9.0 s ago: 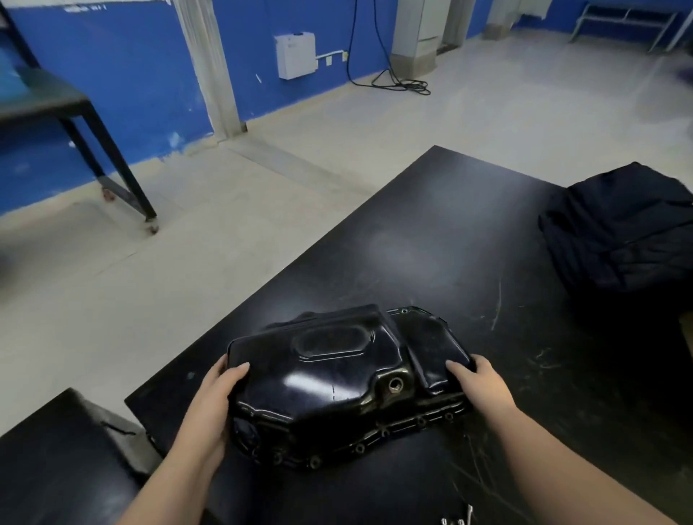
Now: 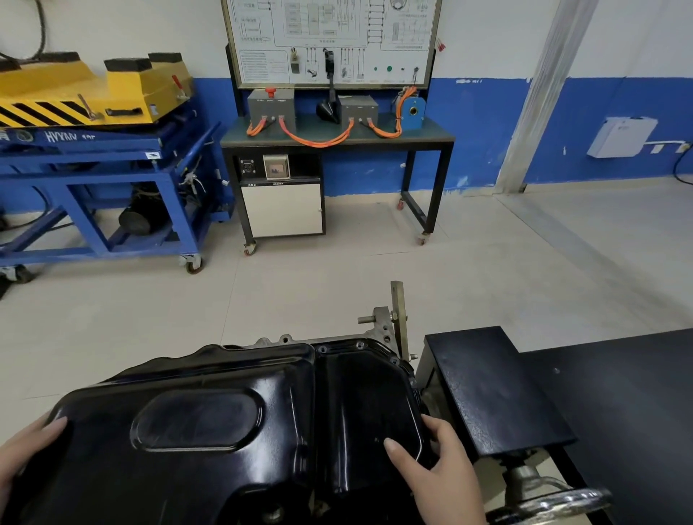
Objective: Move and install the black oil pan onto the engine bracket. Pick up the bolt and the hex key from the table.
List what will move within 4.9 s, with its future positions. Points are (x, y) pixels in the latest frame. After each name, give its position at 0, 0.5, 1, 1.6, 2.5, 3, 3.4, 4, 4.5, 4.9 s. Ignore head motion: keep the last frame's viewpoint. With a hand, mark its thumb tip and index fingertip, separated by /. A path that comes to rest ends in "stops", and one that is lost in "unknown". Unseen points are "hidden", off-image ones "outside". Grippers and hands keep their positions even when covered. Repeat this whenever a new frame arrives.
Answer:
black oil pan: (244, 438) (242, 438) (242, 434) (319, 412) stops
right hand: (381, 448)/(410, 415) (382, 445)/(413, 411) (409, 428)/(422, 403) outside outside outside outside outside outside outside

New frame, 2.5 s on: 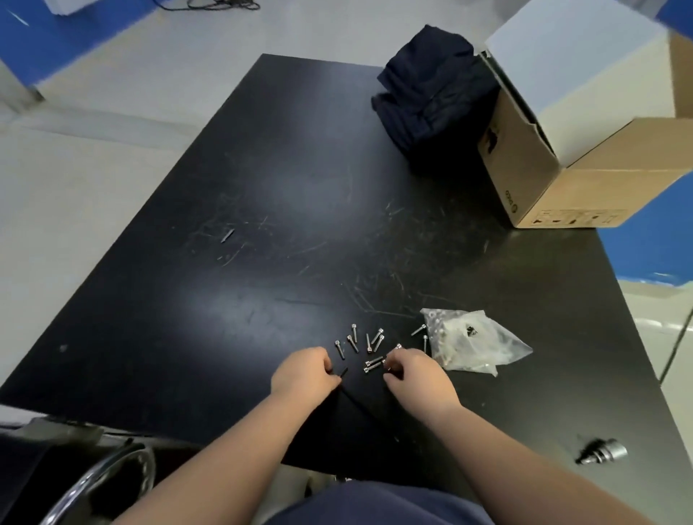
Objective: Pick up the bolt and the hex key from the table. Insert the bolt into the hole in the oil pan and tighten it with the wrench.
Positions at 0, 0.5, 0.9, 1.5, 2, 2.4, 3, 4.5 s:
black hex key: (365, 410) (365, 410) (357, 405) (356, 399) (386, 358) (393, 349) (271, 289) hidden
silver bolt: (340, 349) (340, 349) (340, 349) (340, 349) (344, 341) (313, 340) (252, 339) hidden
left hand: (338, 371)/(331, 365) (345, 368)/(338, 370) (344, 371)/(337, 372) (342, 368)/(345, 365) (345, 339)/(343, 335) (337, 341)/(335, 330) (246, 347)/(246, 337) unknown
right hand: (387, 371)/(384, 364) (359, 405)/(369, 391) (376, 420)/(375, 410) (362, 410)/(370, 407) (377, 366)/(382, 383) (384, 357)/(385, 375) (259, 264)/(244, 295) unknown

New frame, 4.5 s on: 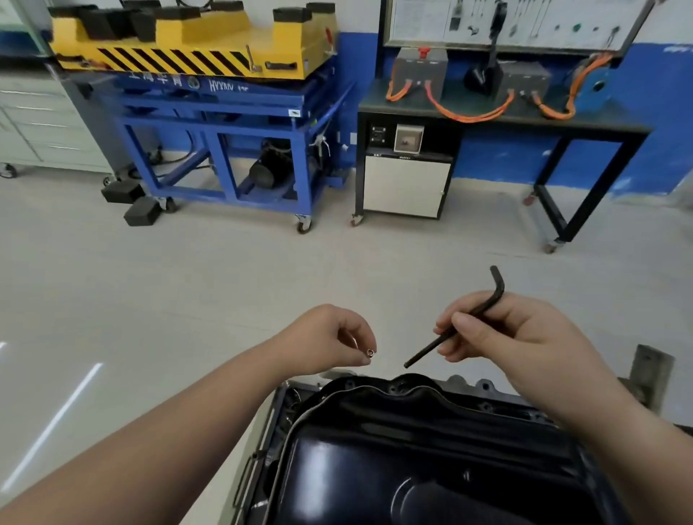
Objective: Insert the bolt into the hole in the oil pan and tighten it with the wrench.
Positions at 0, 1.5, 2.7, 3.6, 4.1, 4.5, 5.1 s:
black hex key: (463, 325) (530, 349) hidden hidden hidden hidden (377, 327)
silver bolt: (369, 353) (296, 361) hidden hidden hidden hidden (345, 372)
left hand: (365, 362)/(374, 354) (303, 366)/(304, 368) unknown
right hand: (451, 317)/(436, 330) (525, 341)/(495, 330) unknown

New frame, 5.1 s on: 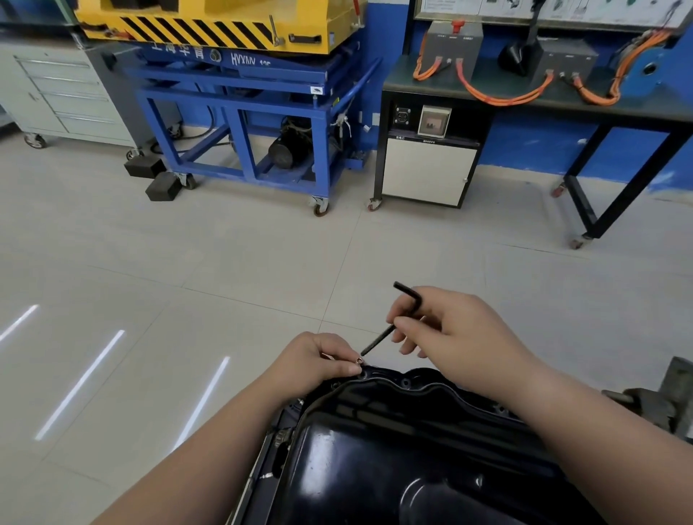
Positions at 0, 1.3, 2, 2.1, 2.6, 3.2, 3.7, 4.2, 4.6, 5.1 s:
black hex key: (396, 324) (369, 332) (367, 329) (367, 330) (366, 346) (361, 338) (357, 340) (362, 341) (359, 340) (370, 337)
left hand: (361, 372)/(363, 367) (361, 373)/(367, 358) (362, 375)/(370, 360) (361, 376)/(372, 360) (358, 376)/(371, 363) (357, 374)/(368, 361) (358, 374)/(366, 365) (362, 375)/(365, 371) (367, 372)/(366, 374) (364, 364)/(364, 315)
right hand: (395, 319)/(388, 324) (362, 339)/(356, 343) (369, 342)/(345, 346) (369, 343)/(348, 350) (361, 355)/(359, 358) (356, 354)/(353, 361) (358, 351)/(348, 358) (351, 360)/(364, 358) (356, 352)/(348, 354) (353, 352)/(375, 348)

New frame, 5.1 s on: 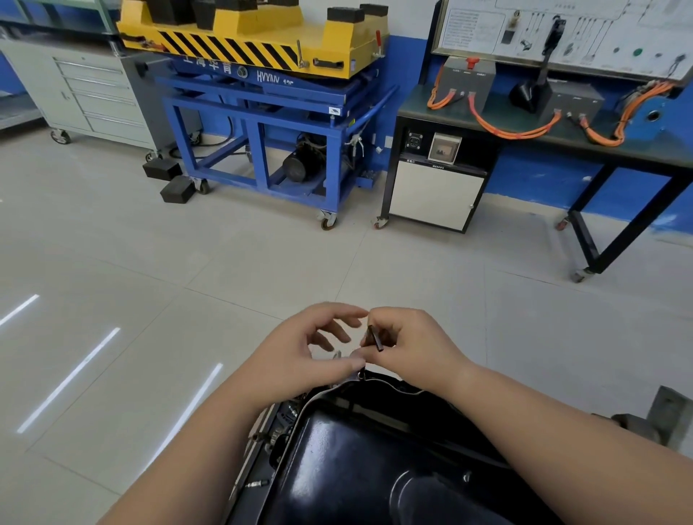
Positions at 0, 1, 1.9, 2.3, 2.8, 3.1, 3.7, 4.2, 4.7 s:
left hand: (365, 362)/(368, 318) (372, 355)/(367, 338) (370, 354)/(371, 349) (375, 356)/(367, 348) (381, 358)/(364, 341) (380, 356)/(374, 341) (375, 351)/(379, 339) (378, 358)/(377, 354) (380, 358)/(365, 351)
right hand: (354, 354)/(376, 349) (342, 360)/(369, 355) (355, 358)/(354, 363) (345, 360)/(367, 358) (357, 356)/(353, 357) (350, 354)/(362, 355) (357, 356)/(361, 353) (349, 361)/(350, 354) (347, 361)/(363, 355)

